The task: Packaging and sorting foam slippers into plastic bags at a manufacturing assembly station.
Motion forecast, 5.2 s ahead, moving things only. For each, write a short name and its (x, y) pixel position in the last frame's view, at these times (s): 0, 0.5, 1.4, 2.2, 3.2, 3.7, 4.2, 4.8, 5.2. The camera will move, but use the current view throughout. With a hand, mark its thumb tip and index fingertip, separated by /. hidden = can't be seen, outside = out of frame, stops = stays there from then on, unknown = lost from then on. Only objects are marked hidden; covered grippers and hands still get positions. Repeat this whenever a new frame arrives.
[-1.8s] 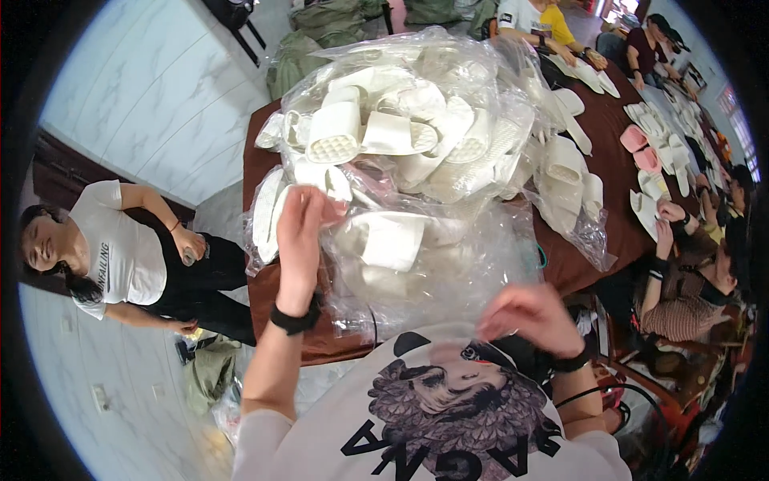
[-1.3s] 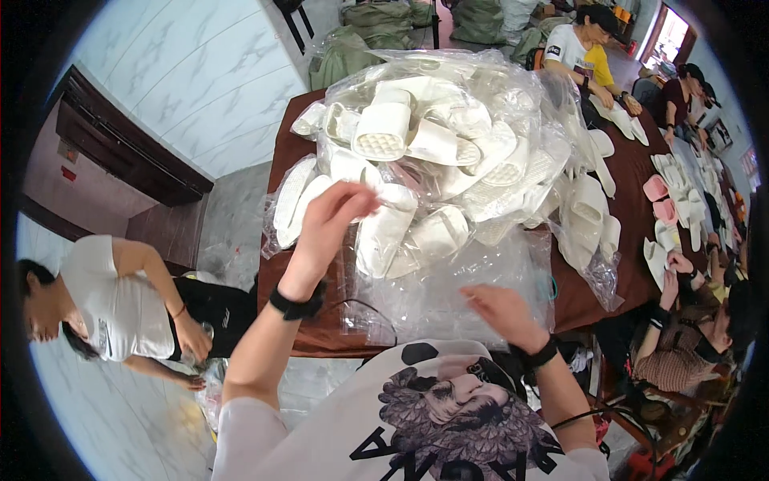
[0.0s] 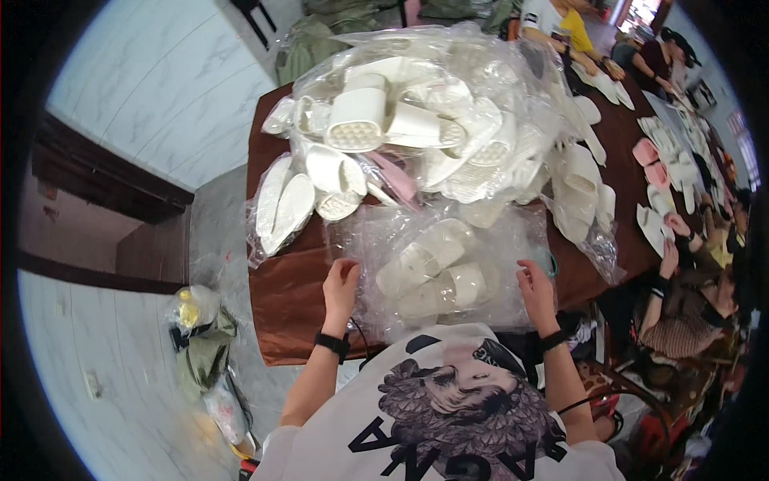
white foam slipper: (425, 256) (425, 256) (430, 260) (305, 241) (429, 250) stops
white foam slipper: (447, 291) (447, 291) (441, 299) (336, 306) (433, 295) stops
clear plastic bag: (439, 271) (450, 268) (458, 269) (448, 268) (465, 264) stops
teal-handled scissors: (552, 263) (552, 263) (552, 263) (552, 263) (552, 263) (552, 263) (560, 292) (430, 289) (420, 279)
left hand: (359, 268)/(357, 265) (427, 289)/(432, 267) (433, 306)/(430, 283) (304, 293)/(306, 272) (409, 272)/(409, 274) (401, 269)/(402, 271) (407, 276)/(410, 275) (415, 274)/(418, 274) (404, 276)/(406, 276)
right hand: (521, 273)/(521, 263) (491, 258)/(490, 246) (501, 250)/(501, 238) (517, 251)/(519, 240) (548, 275)/(550, 250) (556, 292)/(565, 265) (567, 300)/(573, 275) (447, 297)/(447, 277) (439, 281)/(439, 260)

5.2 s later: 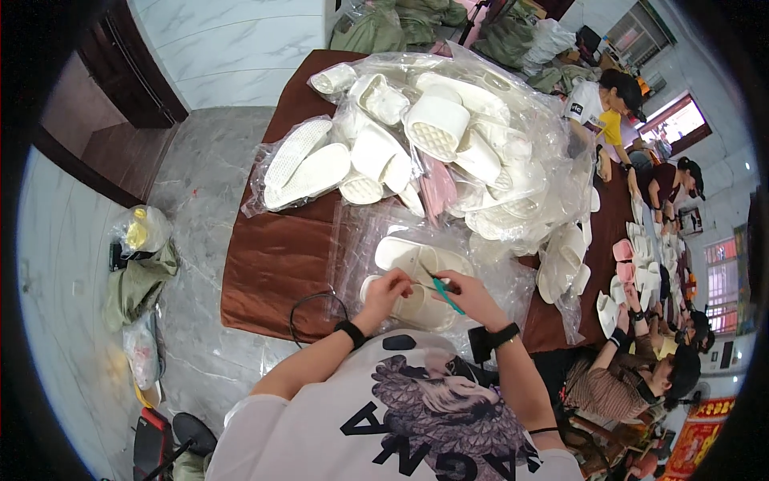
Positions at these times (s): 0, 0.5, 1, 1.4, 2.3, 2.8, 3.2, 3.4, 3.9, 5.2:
white foam slipper: (423, 260) (423, 260) (427, 263) (429, 220) (584, 246) (597, 275) (601, 278) (601, 278) (601, 278) hidden
white foam slipper: (415, 305) (415, 305) (407, 301) (446, 287) (581, 285) (611, 312) (618, 314) (618, 314) (618, 314) hidden
teal-handled scissors: (441, 289) (539, 311) (540, 321) stops
white foam slipper: (437, 123) (437, 123) (437, 123) (437, 123) (437, 123) (437, 123) (435, 107) (394, 138) (363, 246) hidden
white foam slipper: (483, 159) (483, 159) (483, 159) (483, 159) (483, 159) (483, 159) (483, 159) (429, 172) (395, 205) hidden
pair of white ribbed-sole slippers: (305, 165) (305, 165) (305, 165) (305, 165) (305, 165) (305, 165) (305, 165) (305, 165) (305, 165) (305, 147)
left hand: (402, 279)/(404, 279) (265, 247)/(259, 234) (413, 263)/(425, 242) (403, 237)/(403, 224) (469, 302)/(479, 294) (408, 155)/(407, 157) (406, 146)/(401, 134) (354, 200)/(348, 179) (371, 301)/(369, 284) (312, 173)/(315, 148)
right hand: (440, 295)/(443, 276) (536, 325)/(543, 306) (431, 311)/(432, 315) (475, 319)/(476, 326) (580, 311)/(571, 314) (601, 295)/(597, 293) (527, 227)/(527, 210) (436, 185)/(429, 162) (402, 255)/(390, 240) (607, 276)/(606, 270)

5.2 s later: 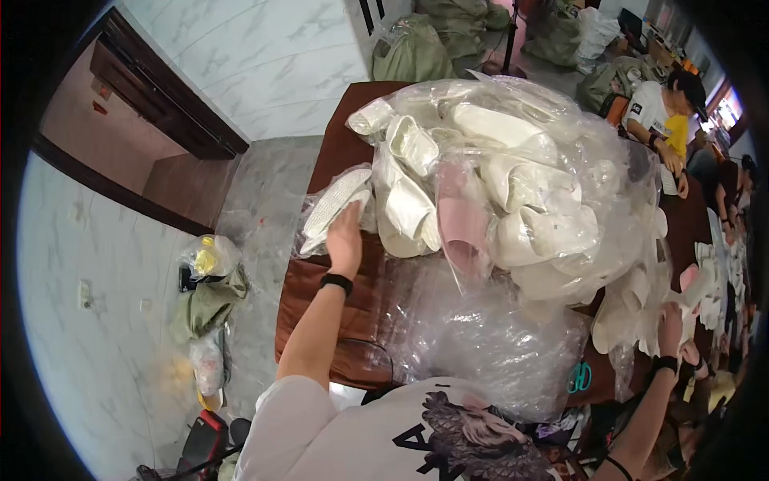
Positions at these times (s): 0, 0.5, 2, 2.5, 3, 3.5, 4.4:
pair of white ribbed-sole slippers: (335, 207) (362, 316) (461, 430) (461, 430) (461, 430) (461, 430) (393, 325)
clear plastic bag: (330, 214) (378, 300) (503, 352) (510, 363) (499, 341) (480, 333) (480, 333)
pair of white foam slippers: (625, 307) (629, 310) (628, 323) stops
clear plastic bag: (625, 331) (645, 313) (535, 357) (524, 357) (509, 337) (491, 328) (491, 328)
left hand: (352, 226)/(351, 201) (295, 235)/(301, 225) (538, 283)/(536, 286) (562, 319)/(576, 288) (470, 359)/(496, 338) (443, 356)/(456, 337) (361, 307)/(364, 279)
right hand: (668, 317)/(668, 310) (633, 317)/(641, 303) (477, 420)/(477, 403) (561, 369)/(584, 347) (532, 341)/(544, 319) (523, 341)/(533, 319) (537, 338)/(540, 325)

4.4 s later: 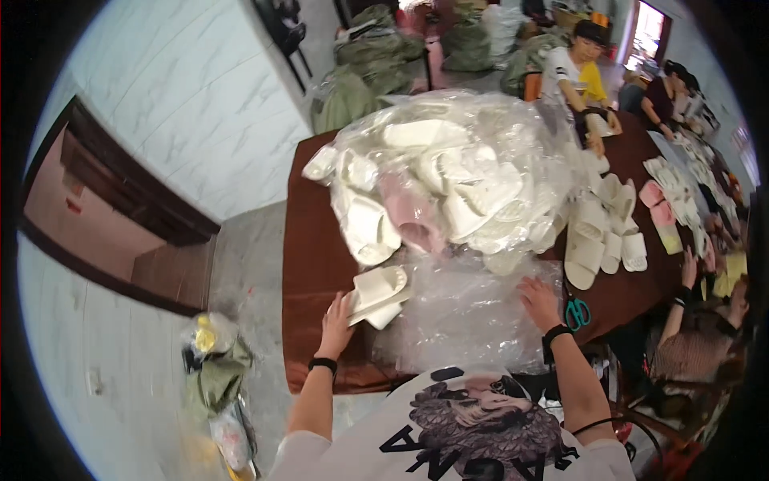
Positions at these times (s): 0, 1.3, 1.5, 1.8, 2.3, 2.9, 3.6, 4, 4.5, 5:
pair of white ribbed-sole slippers: (376, 297) (600, 114) (600, 114) (600, 114) (600, 114) hidden hidden hidden hidden hidden
pair of white foam slippers: (424, 133) (424, 133) (424, 133) (435, 140) (441, 287) (492, 306) (458, 314) (461, 309) (463, 307) (386, 325)
clear plastic bag: hidden (436, 123) (436, 123) (446, 131) (426, 291) (474, 303) (473, 312) (483, 302) (503, 301) (499, 305)
right hand: (522, 300)/(520, 288) (554, 152)/(552, 128) (476, 120)/(466, 98) (464, 137)/(453, 126) (506, 311)/(496, 315) (537, 312)/(538, 300) (561, 306)/(569, 291) (540, 308)/(547, 282) (559, 302)/(560, 281) (523, 328)/(527, 307)

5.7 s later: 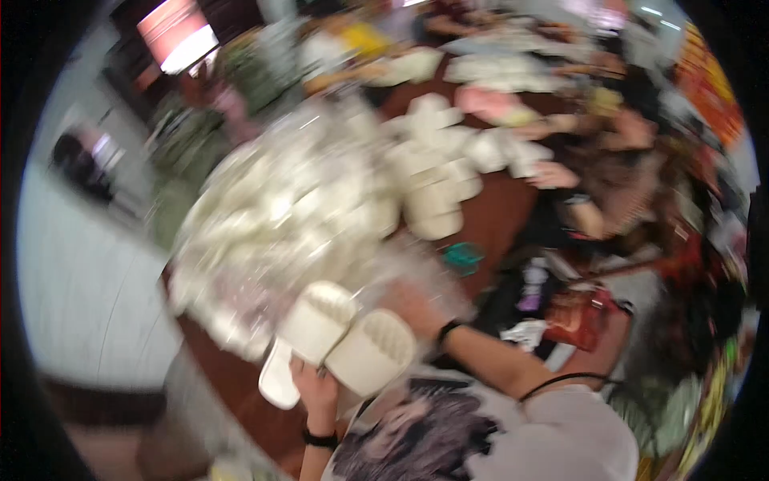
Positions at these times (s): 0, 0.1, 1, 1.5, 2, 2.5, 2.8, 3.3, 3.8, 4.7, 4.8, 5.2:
pair of white foam slippers: (340, 342) (354, 335) (376, 327) (388, 290) (421, 151) (406, 153) stops
clear plastic bag: (390, 283) (327, 324) (327, 324) (327, 324) (327, 324) (327, 324) (327, 324) hidden hidden hidden hidden hidden
pair of white foam slippers: (285, 263) (285, 263) (285, 263) (285, 263) (285, 263) (270, 261) (265, 259) (305, 306) (274, 332) (349, 289) (318, 288) (236, 158)
clear plastic bag: hidden hidden hidden hidden (295, 259) (289, 250) (285, 224) (350, 313) (297, 309) (377, 307) (360, 312) (327, 297)
left hand: (328, 363)/(318, 345) (347, 349)/(338, 333) (346, 365)/(339, 349) (337, 372)/(331, 364) (340, 376)/(335, 366) (335, 373)/(329, 362) (332, 335)/(331, 314) (269, 334)/(249, 303) (240, 348)/(236, 311) (334, 324)/(316, 311) (313, 320)/(291, 301) (225, 172)/(216, 154)
right hand: (395, 314)/(383, 301) (379, 314)/(370, 296) (368, 344)/(353, 337) (384, 295)/(390, 294) (415, 129)/(410, 128) (278, 224)/(275, 221) (285, 195)/(280, 198) (413, 258)/(402, 259) (250, 318)/(249, 302) (478, 191)/(472, 171) (480, 212)/(474, 194) (406, 288)/(404, 290)

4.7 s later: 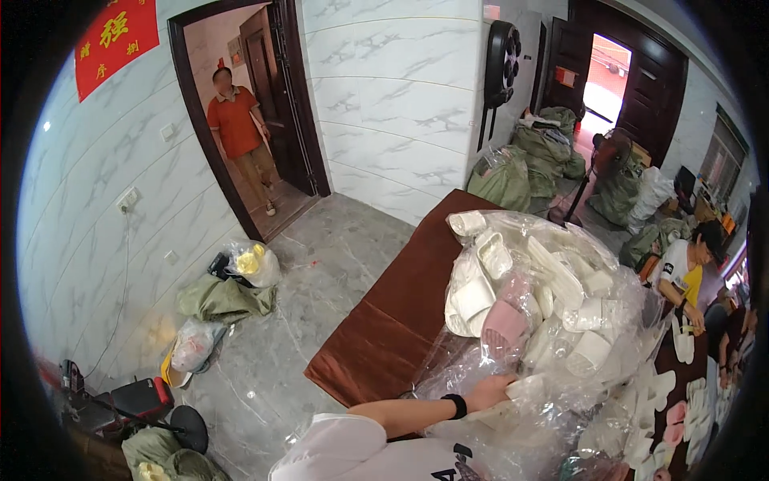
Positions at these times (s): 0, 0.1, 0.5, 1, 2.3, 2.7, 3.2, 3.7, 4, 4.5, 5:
pair of white foam slippers: (535, 397) (540, 375) (642, 289) (611, 410) stops
clear plastic bag: (529, 427) (529, 417) (547, 391) (501, 404) (464, 378) (464, 378) hidden hidden hidden hidden hidden
pair of pink foam slippers: (507, 319) (507, 319) (507, 310) (508, 298) (518, 419) (512, 420) (511, 424) (502, 418) (494, 423) (481, 413) (481, 415)
clear plastic bag: (507, 325) (507, 325) (509, 314) (511, 302) (502, 406) (496, 407) (497, 411) (497, 413) (493, 417) (491, 415) (497, 415)
left hand: (512, 397)/(519, 377) (525, 384)/(537, 361) (649, 296)/(654, 279) (514, 312)/(503, 286) (466, 436)/(470, 434) (468, 403)/(473, 400) (487, 433)/(507, 412) (491, 422)/(502, 402) (482, 419)/(491, 409) (477, 422)/(483, 417) (465, 422)/(481, 409)
right hand: (632, 466)/(641, 455) (619, 475)/(625, 464) (552, 445)/(548, 445) (545, 442)/(547, 448) (541, 445)/(558, 429) (531, 437)/(546, 425) (532, 444)/(548, 429) (530, 436)/(537, 426) (521, 441)/(520, 441) (556, 438)/(556, 430) (562, 429)/(559, 430)

